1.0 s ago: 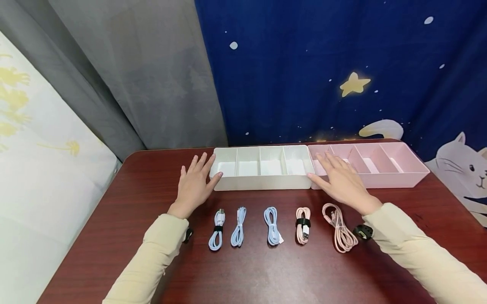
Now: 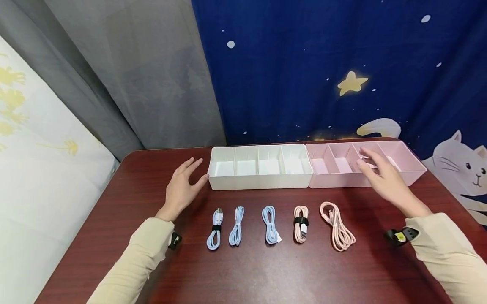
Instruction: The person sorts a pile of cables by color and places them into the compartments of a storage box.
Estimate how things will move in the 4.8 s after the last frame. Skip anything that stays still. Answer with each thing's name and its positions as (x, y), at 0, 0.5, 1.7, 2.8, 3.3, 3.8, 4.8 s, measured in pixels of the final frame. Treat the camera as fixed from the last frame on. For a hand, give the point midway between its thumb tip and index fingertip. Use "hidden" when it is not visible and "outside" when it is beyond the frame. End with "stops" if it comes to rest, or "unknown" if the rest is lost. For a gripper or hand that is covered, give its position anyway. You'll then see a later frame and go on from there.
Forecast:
white four-compartment storage box: (259, 167) (259, 167) (259, 167) (261, 167) (261, 167) (261, 167) (245, 170)
pink four-compartment storage box: (364, 165) (364, 165) (364, 165) (363, 164) (363, 163) (363, 163) (347, 167)
right hand: (356, 156) (381, 154) (415, 154) (413, 158) (416, 160) (415, 159) (399, 165)

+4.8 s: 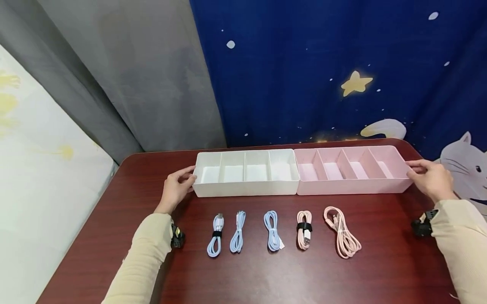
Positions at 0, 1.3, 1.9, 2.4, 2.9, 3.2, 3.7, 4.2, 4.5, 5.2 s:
white four-compartment storage box: (246, 173) (224, 177) (220, 179) stops
pink four-compartment storage box: (352, 171) (329, 172) stops
left hand: (191, 171) (168, 176) (163, 179) stops
right hand: (406, 167) (381, 167) (377, 167) (376, 168) (376, 168) (375, 169) (378, 165) (361, 176) (353, 187) (343, 214)

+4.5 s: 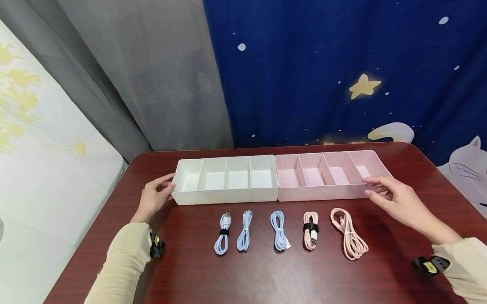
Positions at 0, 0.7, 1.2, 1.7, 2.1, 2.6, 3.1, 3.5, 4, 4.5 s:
right hand: (361, 188) (350, 215) (347, 220) (344, 222) stops

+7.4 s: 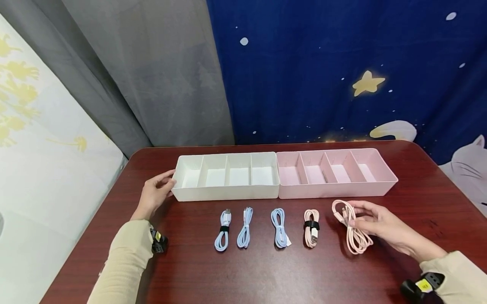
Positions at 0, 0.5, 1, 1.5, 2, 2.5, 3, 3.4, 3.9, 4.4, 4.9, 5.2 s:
large knotted pink cable: (352, 227) (348, 220) (343, 207) (340, 198) (337, 194) (332, 178) (326, 172) (321, 166) (318, 164) stops
right hand: (344, 216) (340, 208) (339, 194) (333, 185) (329, 181) (328, 167) (321, 161) (316, 156) (314, 154) (313, 152) (310, 156) (312, 156)

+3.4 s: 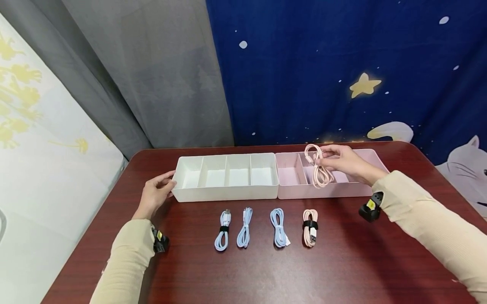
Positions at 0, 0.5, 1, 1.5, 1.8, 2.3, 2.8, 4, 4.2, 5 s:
right hand: (315, 156) (312, 155) (312, 153) (309, 156) (310, 157) (308, 159) (306, 162) stops

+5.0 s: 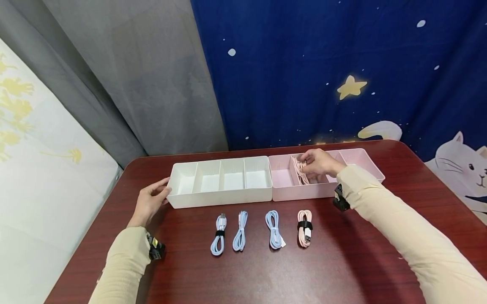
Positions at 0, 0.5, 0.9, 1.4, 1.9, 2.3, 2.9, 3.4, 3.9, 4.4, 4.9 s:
right hand: (298, 167) (300, 163) (298, 166) (295, 172) (297, 178) (298, 187) (300, 201) (303, 207) (305, 210) (304, 213) (303, 216)

